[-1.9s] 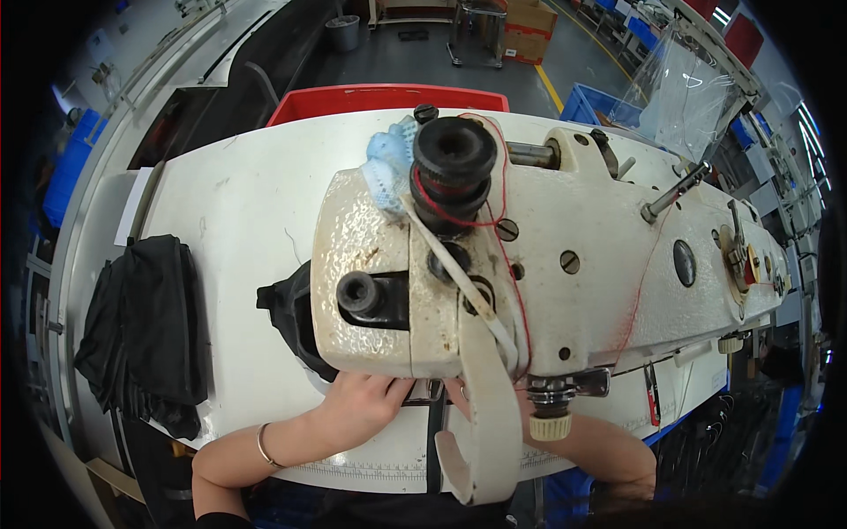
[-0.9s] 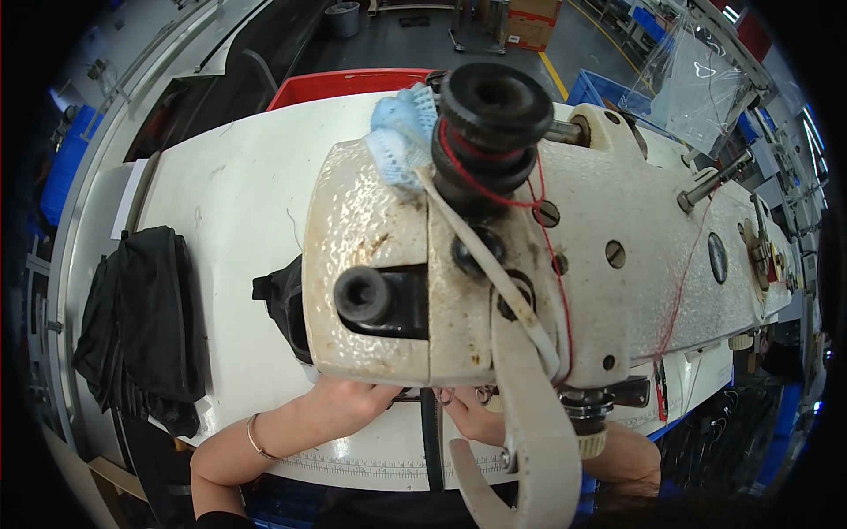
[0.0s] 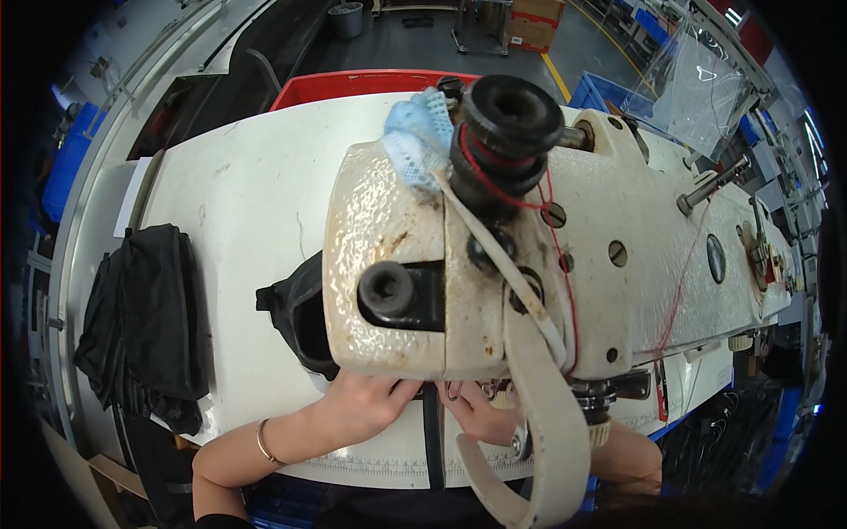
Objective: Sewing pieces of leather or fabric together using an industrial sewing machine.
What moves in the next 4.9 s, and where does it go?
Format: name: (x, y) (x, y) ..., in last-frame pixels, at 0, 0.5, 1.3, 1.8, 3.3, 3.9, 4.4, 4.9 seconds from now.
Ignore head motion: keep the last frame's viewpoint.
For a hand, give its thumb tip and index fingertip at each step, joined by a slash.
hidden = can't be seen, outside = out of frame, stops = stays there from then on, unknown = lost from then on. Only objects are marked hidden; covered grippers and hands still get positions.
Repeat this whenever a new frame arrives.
black fabric pouch with grey stripe: (299, 315) (305, 296) (309, 289) (322, 312) (296, 321) (361, 374) (361, 389) (372, 362)
long black zipper strip: (434, 434) (430, 428) (435, 420) (428, 441) (432, 423) (439, 426) (436, 400) (444, 395)
left hand: (402, 391)/(422, 368) (402, 370)/(420, 351) (406, 377)/(426, 348) (392, 386)/(397, 371) (400, 379)/(418, 360) (388, 477)/(393, 463) (379, 465)/(386, 457) (351, 444)/(357, 422)
right hand: (452, 400)/(437, 384) (434, 388)/(417, 372) (482, 371)/(475, 365) (457, 394)/(442, 380) (443, 406)/(426, 376) (436, 506)/(421, 478) (454, 496)/(440, 475) (456, 495)/(446, 476)

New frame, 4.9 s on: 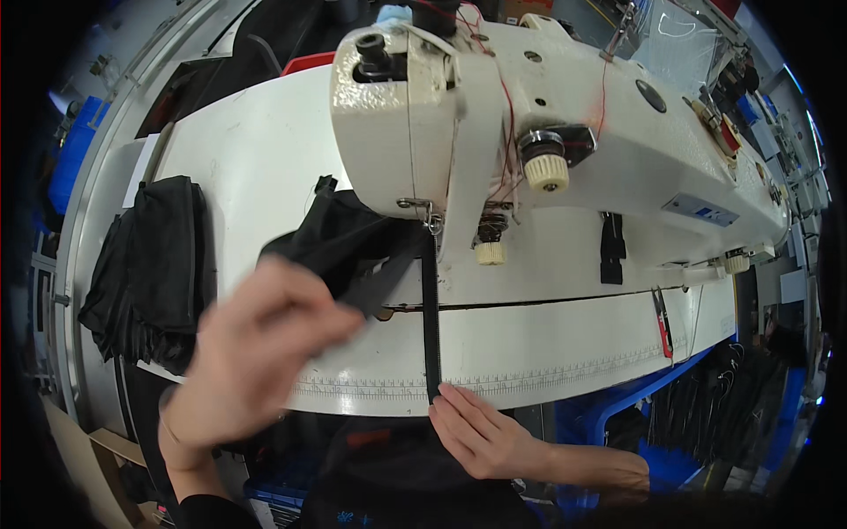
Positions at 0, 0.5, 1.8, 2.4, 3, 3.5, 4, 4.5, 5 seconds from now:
black fabric pouch with grey stripe: (347, 251) (354, 309) (356, 313) (302, 170) (305, 187) (308, 204) (309, 165) (293, 354) (268, 302)
long black zipper strip: (431, 324) (423, 333) (419, 320) hidden hidden hidden (476, 372) (429, 372) (386, 370)
left hand: (326, 344)/(332, 319) (389, 421)/(405, 398) (400, 400)/(412, 377) (392, 315)/(413, 292) (374, 315)/(390, 297) (377, 308)/(403, 280) (373, 265)/(391, 235) (364, 402)/(390, 374) (341, 343)/(329, 299)
right hand: (451, 436)/(438, 413) (449, 441)/(436, 421) (452, 435)/(438, 406) (437, 342)/(438, 326) (440, 343)/(429, 322) (439, 325)/(429, 302) (441, 299)/(432, 268) (413, 455)/(404, 442) (368, 286)/(369, 287)

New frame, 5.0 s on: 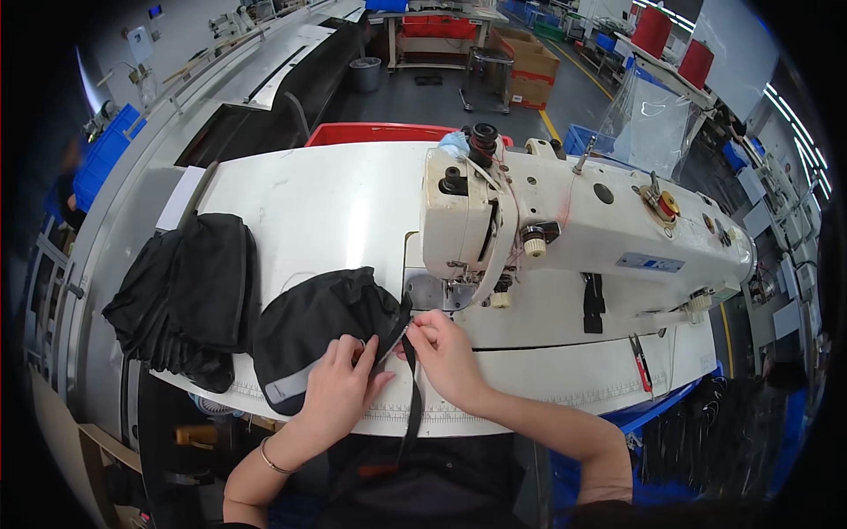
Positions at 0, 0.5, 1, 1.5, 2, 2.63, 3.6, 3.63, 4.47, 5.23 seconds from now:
black fabric pouch with grey stripe: (324, 331) (322, 346) (312, 321) (341, 281) (348, 270) (345, 283) (341, 301) (341, 301) (318, 313) (307, 327)
long black zipper strip: (416, 397) (454, 391) (418, 379) (437, 378) (446, 356) (446, 391) (442, 360) (442, 361) (440, 400) hidden
left hand: (381, 372)/(378, 334) (415, 356)/(416, 333) (401, 328)/(402, 317) (428, 284)/(438, 263) (400, 326)/(415, 286) (307, 278)/(342, 261) (409, 329)/(419, 303) (407, 327)/(421, 303) (401, 359)/(424, 337) (399, 360)/(424, 337)
right hand: (409, 329)/(408, 331) (437, 363)/(435, 342) (441, 384)/(423, 367) (466, 355)/(443, 338) (464, 407)/(445, 382) (383, 321)/(389, 306) (441, 455)/(413, 411) (445, 453)/(419, 408) (457, 376)/(444, 348) (450, 379)/(438, 357)

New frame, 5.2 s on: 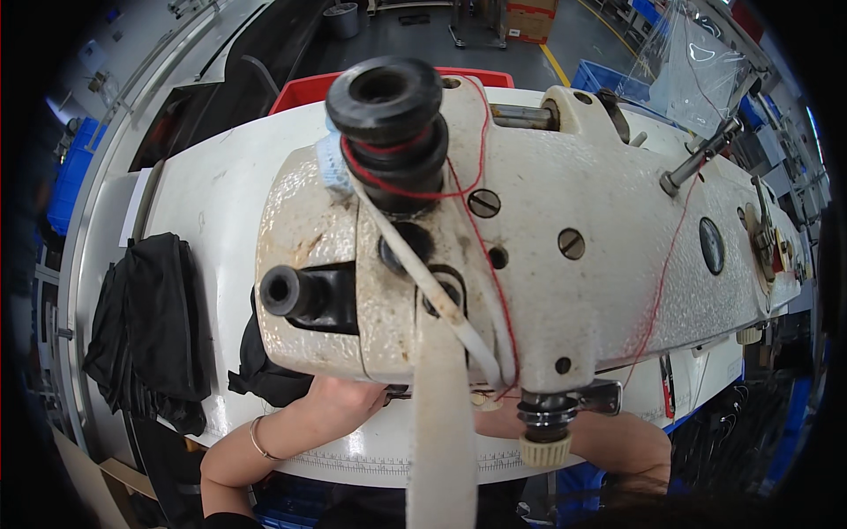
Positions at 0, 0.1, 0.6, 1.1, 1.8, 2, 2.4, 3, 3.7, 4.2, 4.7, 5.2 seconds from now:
black fabric pouch with grey stripe: (262, 364) (263, 363) (264, 365) (277, 366) (280, 343) (277, 331) (287, 322) (287, 321) (293, 312) (307, 330) (285, 364) (284, 378)
left hand: (375, 390)/(401, 365) (374, 391)/(401, 365) (379, 389)/(405, 365) (392, 389)/(409, 364) (393, 378)/(412, 354) (394, 373)/(413, 351) (399, 373)/(414, 352) (395, 366)/(412, 347) (399, 355)/(405, 337) (392, 380)/(406, 358) (394, 402)/(414, 380) (398, 409)/(415, 385)
right hand: (439, 404)/(424, 377) (439, 406)/(424, 378) (437, 414)/(420, 389) (443, 407)/(435, 393) (455, 397)/(445, 385) (441, 399)/(430, 377) (461, 371)/(435, 357) (436, 390)/(421, 359) (478, 366)/(464, 355) (449, 392)/(438, 378) (453, 414)/(447, 404) (445, 418)/(437, 402)

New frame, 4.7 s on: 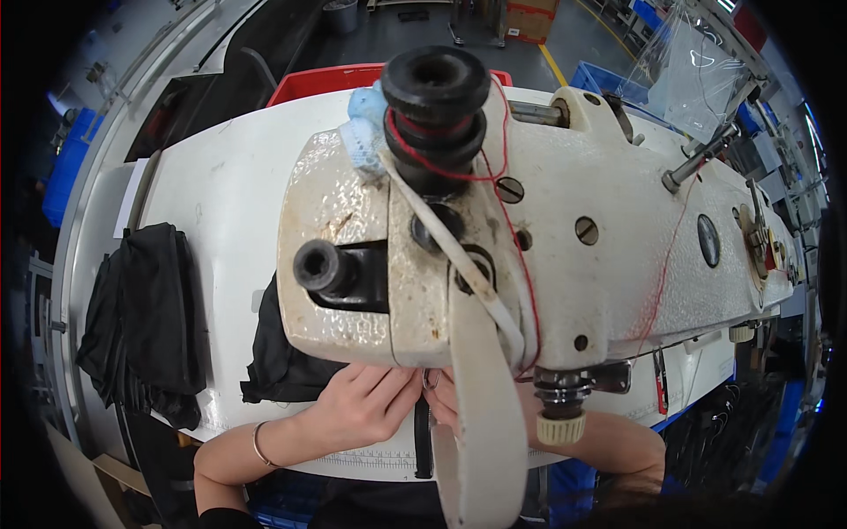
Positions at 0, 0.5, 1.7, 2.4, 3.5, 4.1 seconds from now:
black fabric pouch with grey stripe: (281, 357) (280, 371) (359, 370) (363, 376) hidden hidden
long black zipper strip: (423, 434) (416, 433) (424, 389) (429, 378) hidden hidden
left hand: (390, 395)/(410, 372) (394, 401)/(410, 378) (368, 458)/(399, 444) (404, 461)/(417, 442) (387, 369)/(408, 351) (387, 382)/(404, 368)
right hand: (447, 407)/(442, 397) (440, 411)/(432, 395) (453, 460)/(440, 446) (457, 466)/(444, 448) (449, 388)/(453, 382) (455, 378)/(451, 365)

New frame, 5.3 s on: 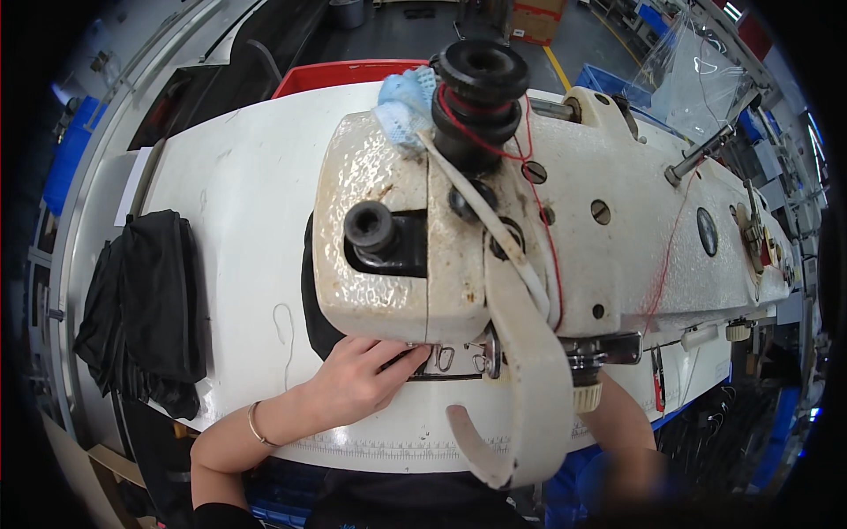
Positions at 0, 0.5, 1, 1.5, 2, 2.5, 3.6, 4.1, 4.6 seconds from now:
black fabric pouch with grey stripe: (315, 298) (312, 309) (312, 297) (315, 235) (323, 213) (399, 441) (659, 513) (596, 477) hidden
left hand: (389, 376)/(420, 353) (390, 378)/(418, 356) (391, 371)/(420, 350) (397, 338)/(411, 321) (372, 300)/(395, 278) (342, 392)/(324, 379) (383, 434)/(394, 399) (400, 412)/(412, 400) (359, 437)/(371, 431)
right hand: (491, 344)/(475, 321) (508, 392)/(495, 372) (494, 388)/(480, 368) (461, 362)/(451, 336) (455, 353)/(449, 334) (470, 431)/(488, 427) (671, 506)/(693, 478) (570, 474)/(594, 453) (608, 485)/(618, 468)

